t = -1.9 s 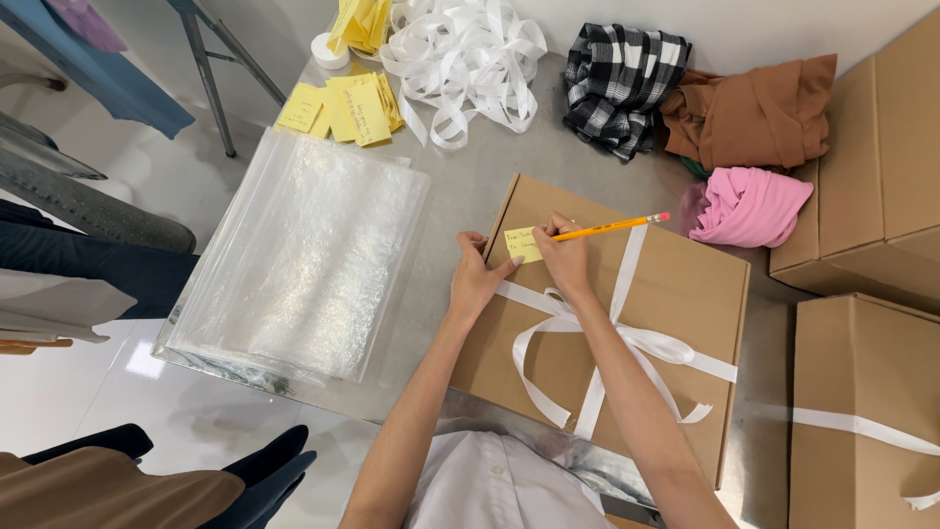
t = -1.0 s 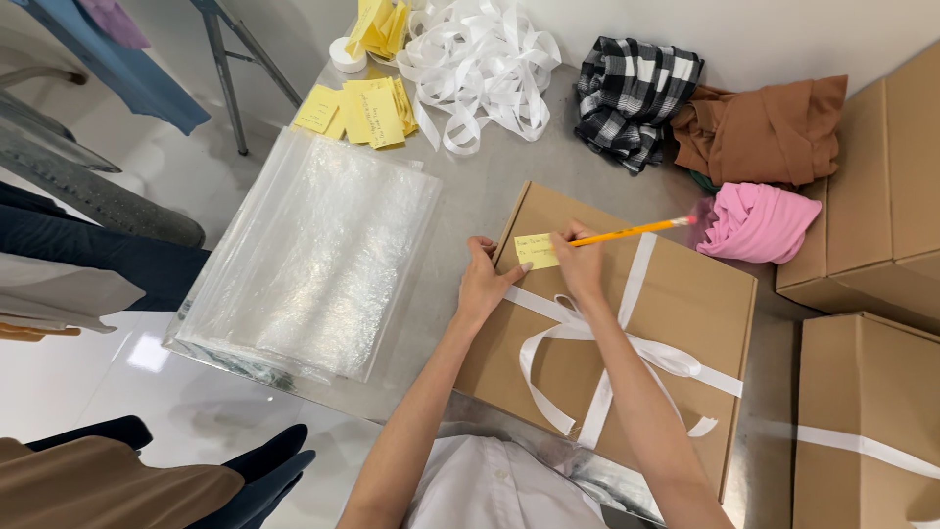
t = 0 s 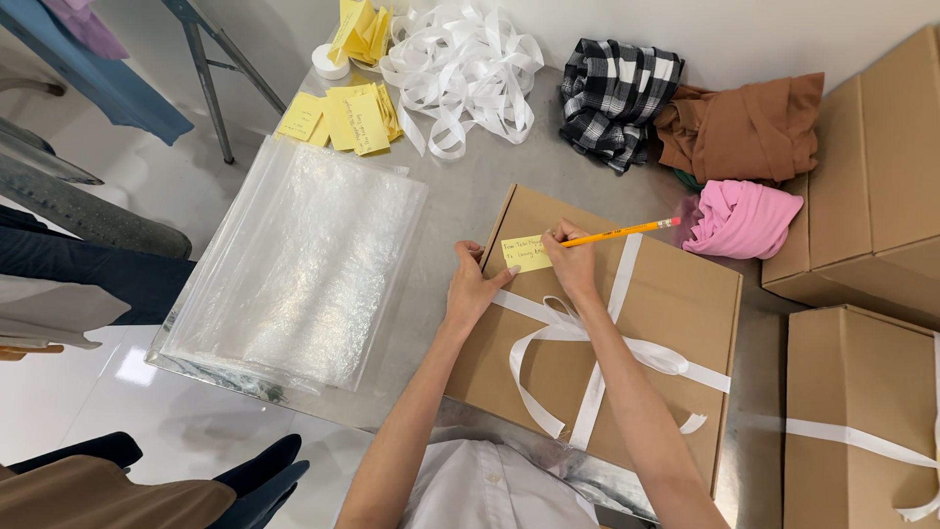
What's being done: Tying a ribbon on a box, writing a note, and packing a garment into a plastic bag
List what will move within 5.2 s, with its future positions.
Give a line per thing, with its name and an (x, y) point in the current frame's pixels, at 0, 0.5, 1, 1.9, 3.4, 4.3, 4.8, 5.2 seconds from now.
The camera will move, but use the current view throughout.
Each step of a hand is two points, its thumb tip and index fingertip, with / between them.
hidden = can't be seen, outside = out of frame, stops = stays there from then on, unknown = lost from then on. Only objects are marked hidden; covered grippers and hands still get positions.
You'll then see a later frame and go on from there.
yellow pencil: (618, 232) (618, 234) (633, 228) (632, 232) (602, 270) (431, 183) (411, 164) (411, 164)
yellow handwritten note: (527, 253) (527, 253) (527, 253) (527, 253) (527, 253) (538, 251) (547, 253) (577, 231)
left hand: (516, 272)/(480, 251) (516, 272)/(480, 252) (516, 274)/(480, 253) (515, 273)/(480, 252) (514, 252)/(482, 234) (449, 190)/(451, 210) (441, 178)/(443, 186) (463, 184)/(465, 186)
right hand: (547, 234)/(556, 248) (549, 236)/(558, 249) (560, 233)/(569, 245) (560, 234)/(568, 246) (568, 212)/(571, 217) (551, 241)/(559, 233) (562, 251)/(572, 247) (596, 230)/(605, 226)

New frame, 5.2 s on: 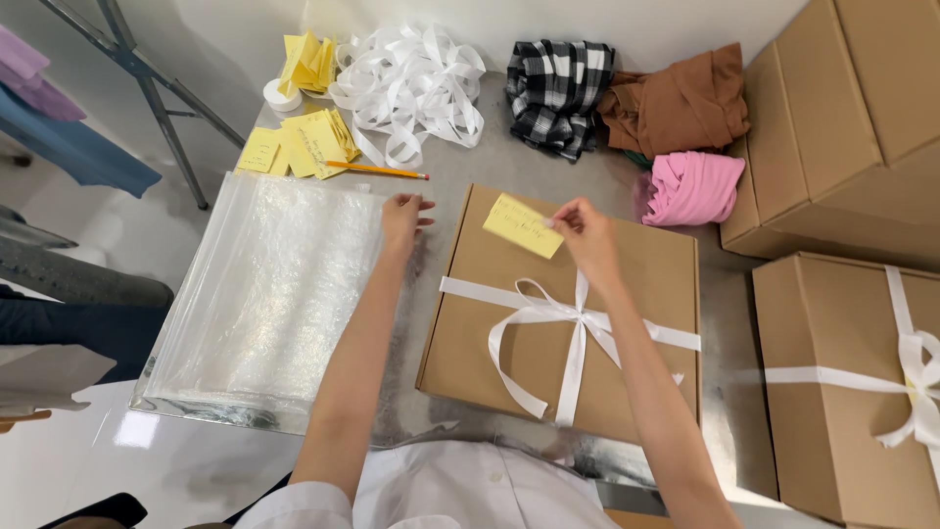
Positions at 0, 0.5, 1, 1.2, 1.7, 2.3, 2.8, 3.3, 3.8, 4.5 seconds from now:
yellow handwritten note: (523, 225) (636, 300) (623, 304) (613, 307) (597, 315) (570, 299) (568, 302) (572, 315) (570, 306) (574, 303)
left hand: (420, 197)/(423, 199) (567, 295)/(561, 285) (557, 312)/(554, 307) (559, 311)/(558, 309) (560, 313)/(560, 310) (528, 289)/(525, 293) (525, 308)/(526, 299) stops
right hand: (549, 222)/(556, 217) (663, 296)/(662, 283) (647, 304)/(648, 291) (636, 303)/(636, 291) (615, 310)/(614, 296) (595, 298)/(601, 282) (591, 307)/(596, 291) (595, 305)/(602, 292) stops

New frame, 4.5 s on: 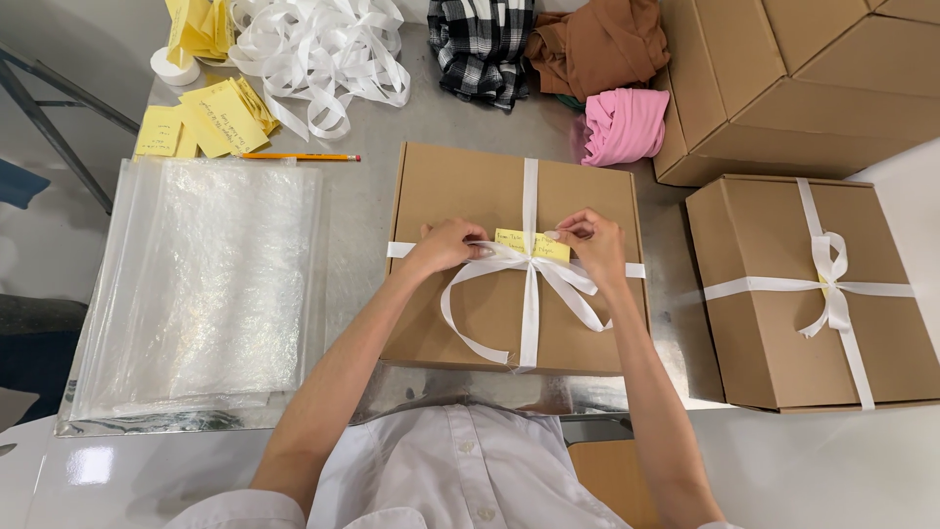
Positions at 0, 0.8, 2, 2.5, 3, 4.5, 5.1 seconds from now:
yellow handwritten note: (532, 247) (526, 265) (528, 255) (528, 253) (529, 256) (909, 291) (906, 273)
cardboard box tied with white ribbon: (517, 257) (517, 257) (517, 257) (517, 257) (524, 266) (839, 295) (835, 279)
left hand: (487, 255)/(489, 251) (484, 248)/(485, 245) (526, 280)/(522, 248) (406, 220)/(379, 206) (431, 229)/(413, 245) (852, 235)/(775, 230) (830, 250)/(755, 236)
right hand: (553, 237)/(558, 225) (545, 253)/(552, 240) (538, 271)/(531, 252) (649, 260)/(657, 252) (634, 271)/(617, 284) (929, 419)/(871, 414) outside/(897, 390)

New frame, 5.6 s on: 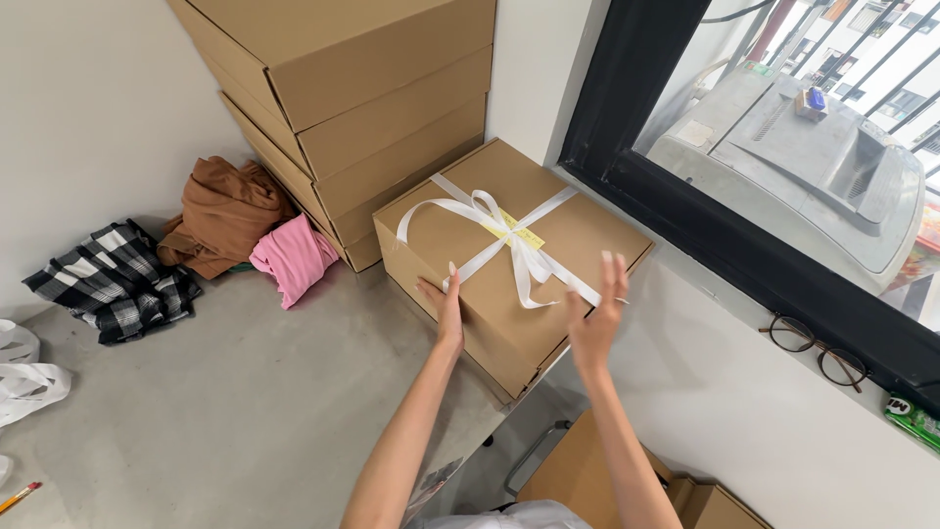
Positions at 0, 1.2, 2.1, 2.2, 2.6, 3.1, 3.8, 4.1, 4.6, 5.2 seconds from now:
cardboard box tied with white ribbon: (510, 250) (492, 242) stops
left hand: (455, 267)/(421, 278) (344, 326)/(344, 313) outside outside outside outside outside outside outside outside
right hand: (570, 289)/(605, 255) (546, 278)/(536, 266) (227, 498)/(225, 505) outside outside outside outside outside outside outside

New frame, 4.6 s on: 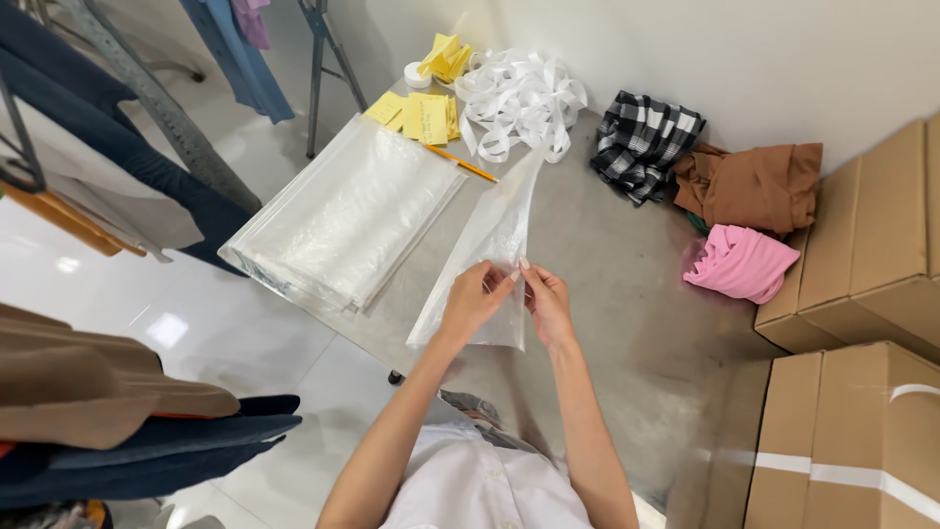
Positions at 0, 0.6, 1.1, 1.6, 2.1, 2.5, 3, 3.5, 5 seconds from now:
clear plastic zip bag: (485, 257) (478, 259) (473, 269) (512, 277) (480, 264) (486, 260) (506, 242) (494, 251) (561, 280)
rolled pink garment: (742, 263) (742, 263) (742, 263) (742, 263) (742, 263) (742, 263) (745, 255) (677, 263) (541, 224)
left hand: (517, 279)/(503, 286) (488, 264)/(487, 279) (426, 240)/(430, 255) (341, 182)/(352, 197) (516, 243)/(493, 248) (525, 235)/(518, 245) (539, 240)/(534, 253) (532, 248)/(527, 256) (622, 314)/(611, 325)
right hand: (525, 266)/(517, 270) (494, 273)/(484, 279) (551, 276)/(561, 280) (571, 288)/(568, 280) (520, 266)/(524, 254) (587, 270)/(588, 270) (755, 249)/(725, 254) (690, 277)/(668, 272) (559, 220)/(557, 211)

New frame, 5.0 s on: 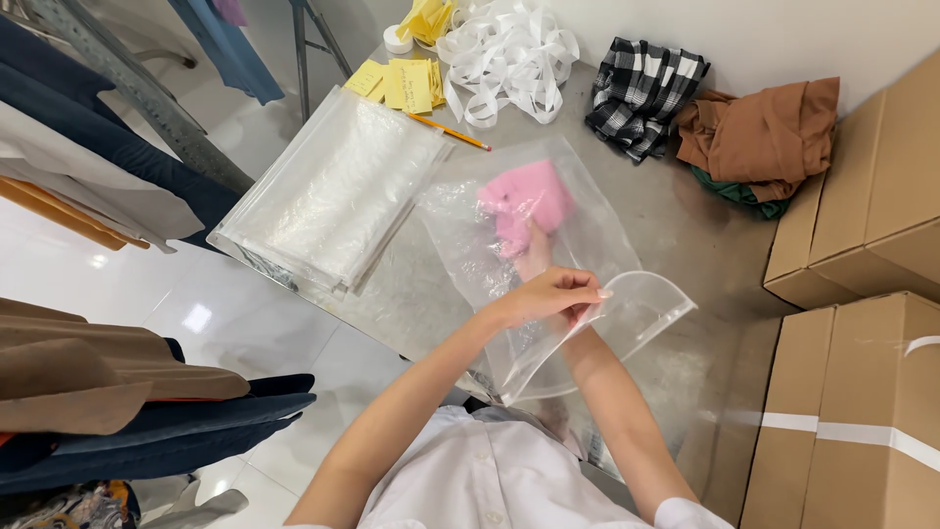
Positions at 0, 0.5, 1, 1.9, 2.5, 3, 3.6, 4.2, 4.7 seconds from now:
clear plastic zip bag: (540, 264) (547, 283) (546, 288) (523, 309) (508, 326) (507, 327) (509, 310) (547, 203) (567, 177)
rolled pink garment: (526, 203) (564, 223) (564, 223) (564, 223) (564, 223) (564, 223) (559, 248) (577, 194) (589, 197)
left hand: (604, 298)/(593, 310) (566, 317)/(558, 325) (565, 316)/(554, 321) (485, 399)/(499, 398) (371, 399)/(379, 381) (366, 356)/(379, 357) (443, 260)/(443, 264) (486, 102)/(488, 105) (492, 91)/(496, 98)
right hand: (545, 197)/(543, 187) (535, 220)/(556, 222) (667, 364)/(648, 351) (601, 433)/(613, 425) (580, 486)/(589, 466) (610, 475)/(609, 463) (607, 332)/(609, 334) (684, 203)/(682, 211) (714, 199)/(713, 203)

